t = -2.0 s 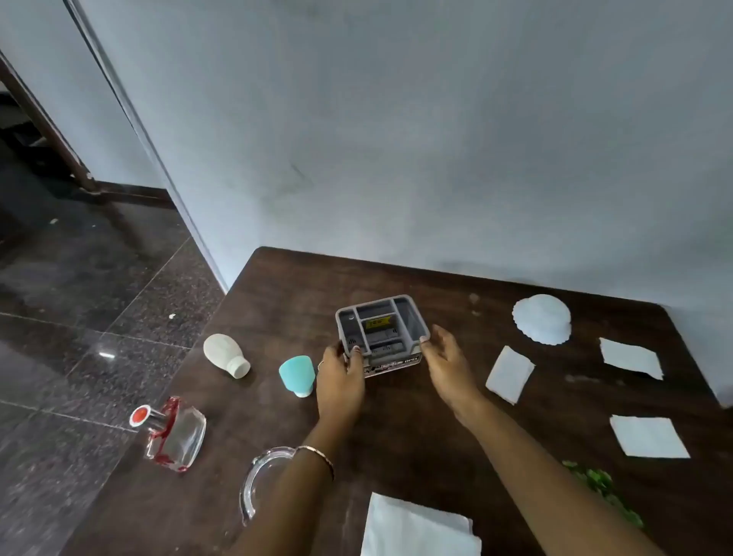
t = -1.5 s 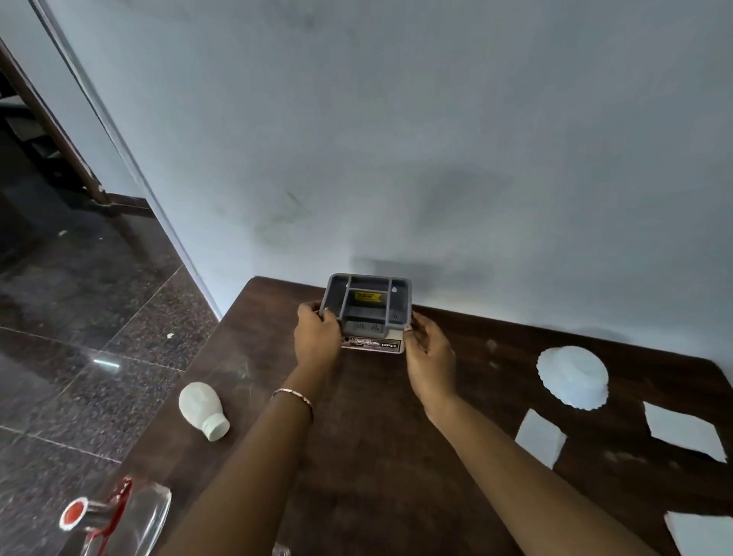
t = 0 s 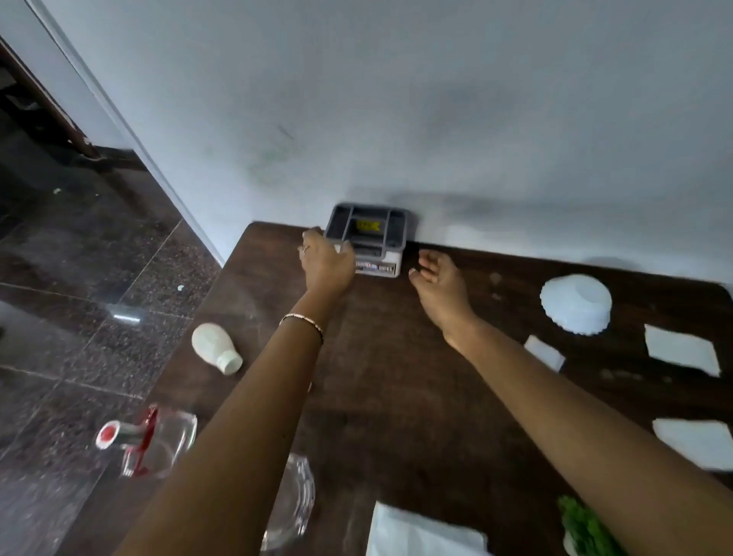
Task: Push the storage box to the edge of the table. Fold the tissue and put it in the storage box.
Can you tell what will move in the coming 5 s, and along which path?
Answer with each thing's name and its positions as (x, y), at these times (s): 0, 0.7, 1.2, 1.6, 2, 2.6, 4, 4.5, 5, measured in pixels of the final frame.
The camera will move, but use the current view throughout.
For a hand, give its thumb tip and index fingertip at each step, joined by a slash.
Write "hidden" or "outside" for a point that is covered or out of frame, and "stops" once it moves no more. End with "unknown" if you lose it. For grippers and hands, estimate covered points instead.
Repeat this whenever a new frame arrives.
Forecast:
large white tissue: (426, 534) (425, 545) (417, 532) (424, 534) (401, 384) (369, 192) stops
left hand: (344, 245)/(319, 241) outside/(383, 508) outside/(379, 511) (400, 538)/(391, 494) (387, 401)/(359, 360) (358, 201)/(351, 198) (354, 201)/(350, 198) (346, 200)/(339, 184) (474, 246)/(466, 227)
right hand: (410, 271)/(420, 255) outside/(438, 531) (444, 550)/(442, 538) (442, 539)/(434, 507) (425, 407)/(433, 401) (383, 205)/(391, 210) (383, 196)/(386, 191) (396, 194)/(395, 186) (525, 270)/(528, 265)

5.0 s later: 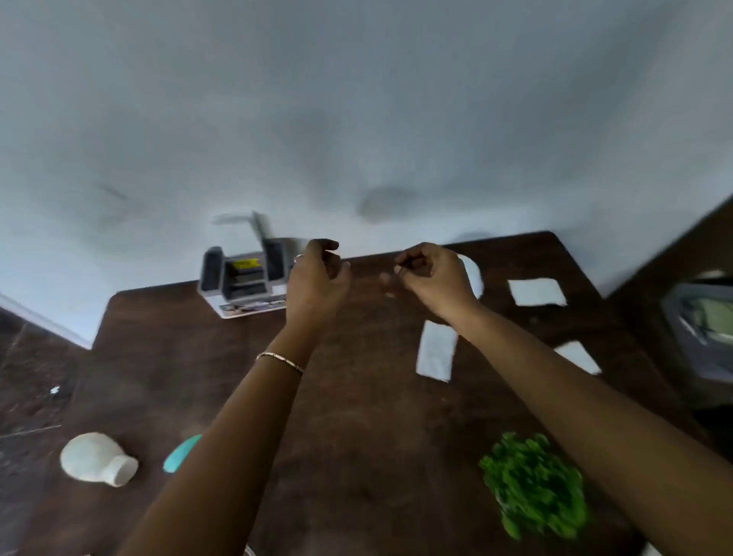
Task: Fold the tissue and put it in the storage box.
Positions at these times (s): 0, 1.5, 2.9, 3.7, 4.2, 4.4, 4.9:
small folded white tissue: (436, 351) (455, 349) (239, 248) (238, 255) (249, 267) stops
left hand: (346, 261)/(335, 245) (450, 351)/(440, 340) (224, 257)/(223, 260) (222, 260)/(219, 257) (241, 249)/(239, 243) (328, 271)/(326, 264) (633, 471)/(629, 446)
right hand: (396, 269)/(397, 265) (466, 351)/(466, 338) (245, 249)/(246, 241) (244, 255)/(250, 244) (283, 261)/(284, 246) (354, 292)/(352, 283) (674, 501)/(665, 479)

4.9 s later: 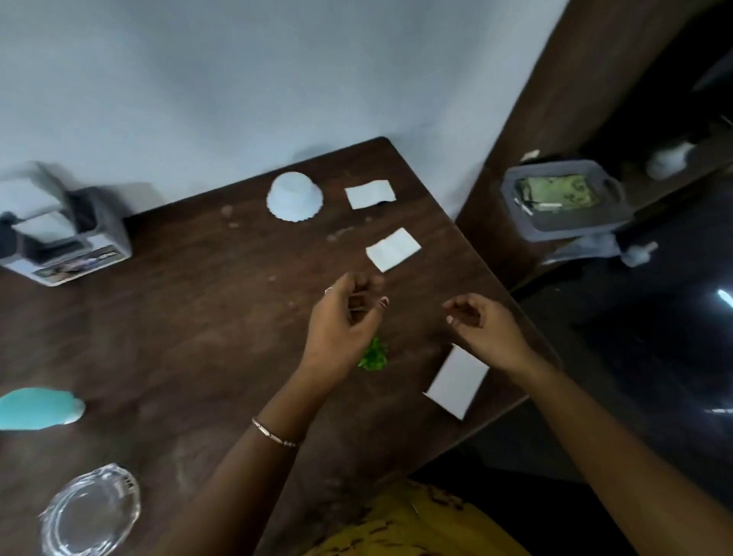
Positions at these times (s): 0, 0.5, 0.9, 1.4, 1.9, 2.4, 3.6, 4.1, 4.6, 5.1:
small folded white tissue: (393, 249) (393, 249) (393, 249) (393, 250) (364, 239) (152, 215) (40, 222) (38, 223) (49, 242) (49, 242)
left hand: (384, 300)/(380, 284) (456, 365)/(445, 341) (442, 291)/(417, 276) (388, 257)/(367, 240) (377, 237)/(362, 227) (154, 215)/(154, 214) (21, 222)/(19, 217) (26, 220)/(13, 205) (186, 171)/(178, 155) (336, 203)/(327, 192)
right hand: (448, 322)/(444, 308) (460, 364)/(469, 330) (433, 277)/(438, 259) (404, 247)/(411, 218) (372, 227)/(366, 220) (161, 216)/(160, 207) (44, 223)/(47, 207) (65, 215)/(57, 207) (228, 159)/(227, 154) (366, 202)/(368, 184)

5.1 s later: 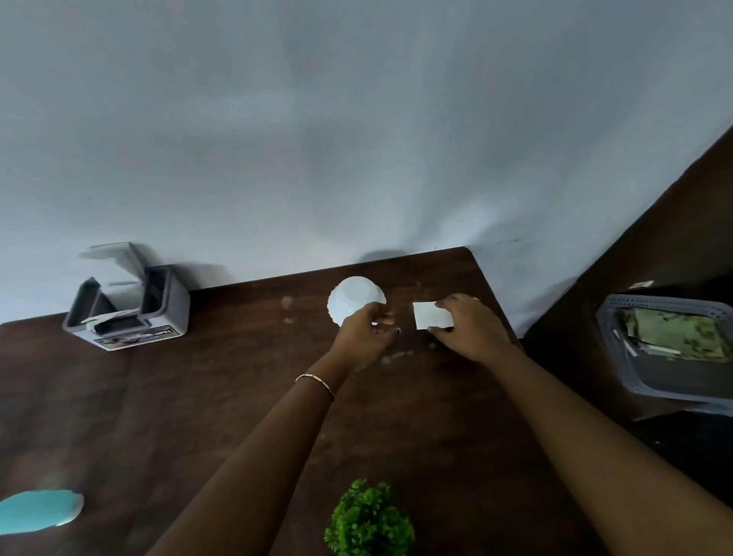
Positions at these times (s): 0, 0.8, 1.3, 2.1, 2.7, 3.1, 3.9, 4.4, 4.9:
small folded white tissue: (434, 315) (414, 289) (236, 309) (114, 296) (109, 291) (111, 296) (110, 293) (111, 297) (123, 299)
left hand: (397, 330)/(390, 312) (390, 312)/(383, 298) (221, 320)/(220, 319) (82, 304)/(91, 302) (90, 296)/(85, 293) (97, 301)/(97, 297) (105, 303)/(83, 307) (101, 298)/(95, 296) (87, 314)/(95, 312)
right hand: (432, 328)/(438, 305) (416, 286)/(411, 277) (224, 312)/(230, 304) (111, 298)/(126, 294) (114, 288)/(115, 279) (116, 289)/(124, 285) (112, 294)/(120, 279) (124, 286)/(123, 285) (153, 298)/(169, 286)

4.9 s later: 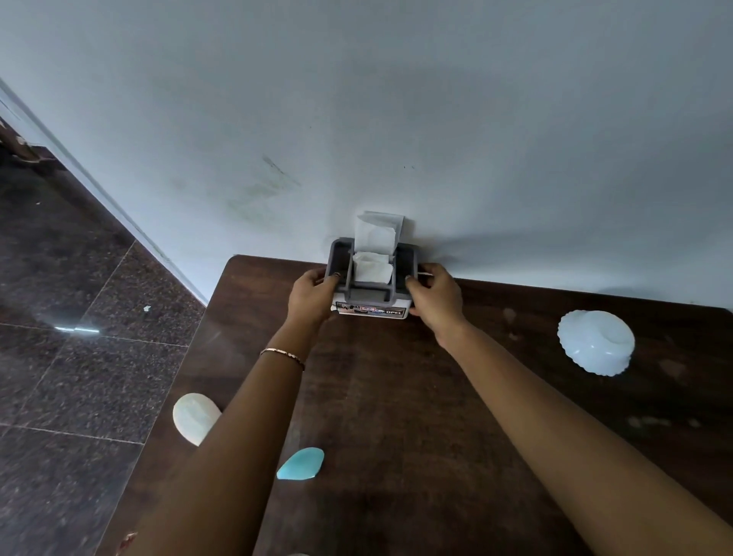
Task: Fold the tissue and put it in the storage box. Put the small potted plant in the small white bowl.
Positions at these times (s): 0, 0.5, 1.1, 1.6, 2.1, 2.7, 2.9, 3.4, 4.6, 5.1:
small white scalloped bowl: (596, 342) (596, 342) (596, 342) (596, 342) (590, 337) (586, 338) (593, 330) (579, 324) (495, 301) (499, 308)
left hand: (337, 274)/(335, 272) (333, 267)/(324, 271) (439, 378)/(429, 360) (604, 421)/(589, 400) (559, 352)/(548, 343) (548, 343)/(539, 337) (559, 345)/(557, 343) (562, 340)/(549, 331) (497, 327)/(467, 317) outside
right hand: (404, 277)/(411, 267) (407, 280)/(425, 267) (505, 388)/(501, 367) (650, 408)/(640, 381) (584, 350)/(595, 303) (582, 343)/(592, 305) (596, 324)/(610, 294) (630, 322)/(589, 316) (564, 326)/(558, 315) outside

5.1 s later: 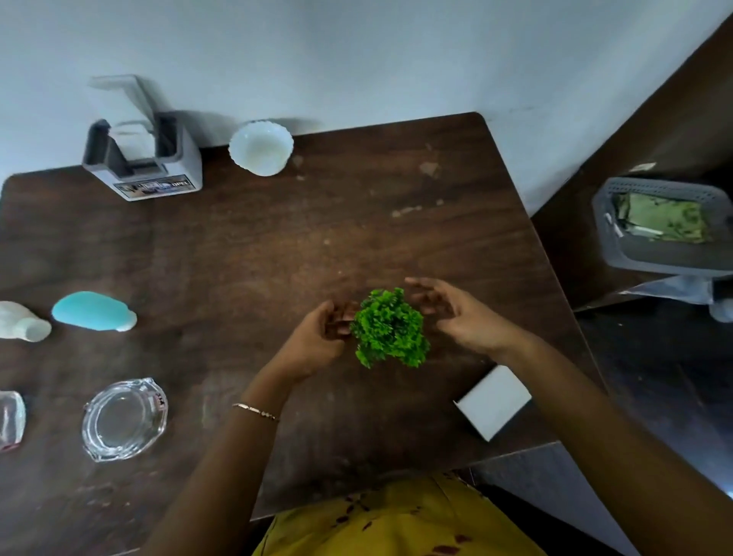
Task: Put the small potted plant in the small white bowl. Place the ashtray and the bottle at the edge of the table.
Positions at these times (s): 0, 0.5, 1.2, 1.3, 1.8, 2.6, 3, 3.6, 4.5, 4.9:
small green potted plant: (389, 329) (388, 318) (270, 154) (256, 135) (251, 119) (257, 130) stops
small flat white and purple carton: (494, 402) (494, 402) (494, 402) (494, 402) (494, 402) (494, 402) (494, 402) (493, 394) (450, 241) (438, 144)
left hand: (347, 348)/(356, 316) (384, 357)/(372, 309) (263, 180)/(241, 155) (251, 158)/(227, 136) (247, 135)/(221, 112) (256, 154)/(216, 102) (432, 288)/(402, 238) (503, 438)/(475, 371) (444, 264)/(441, 219) (426, 181)/(416, 157)
right hand: (437, 330)/(404, 284) (404, 367)/(398, 308) (291, 183)/(284, 150) (277, 163)/(272, 136) (272, 140)/(266, 121) (316, 147)/(308, 118) (434, 293)/(438, 254) (517, 379)/(511, 356) (475, 235)/(479, 225) (459, 143)/(466, 140)

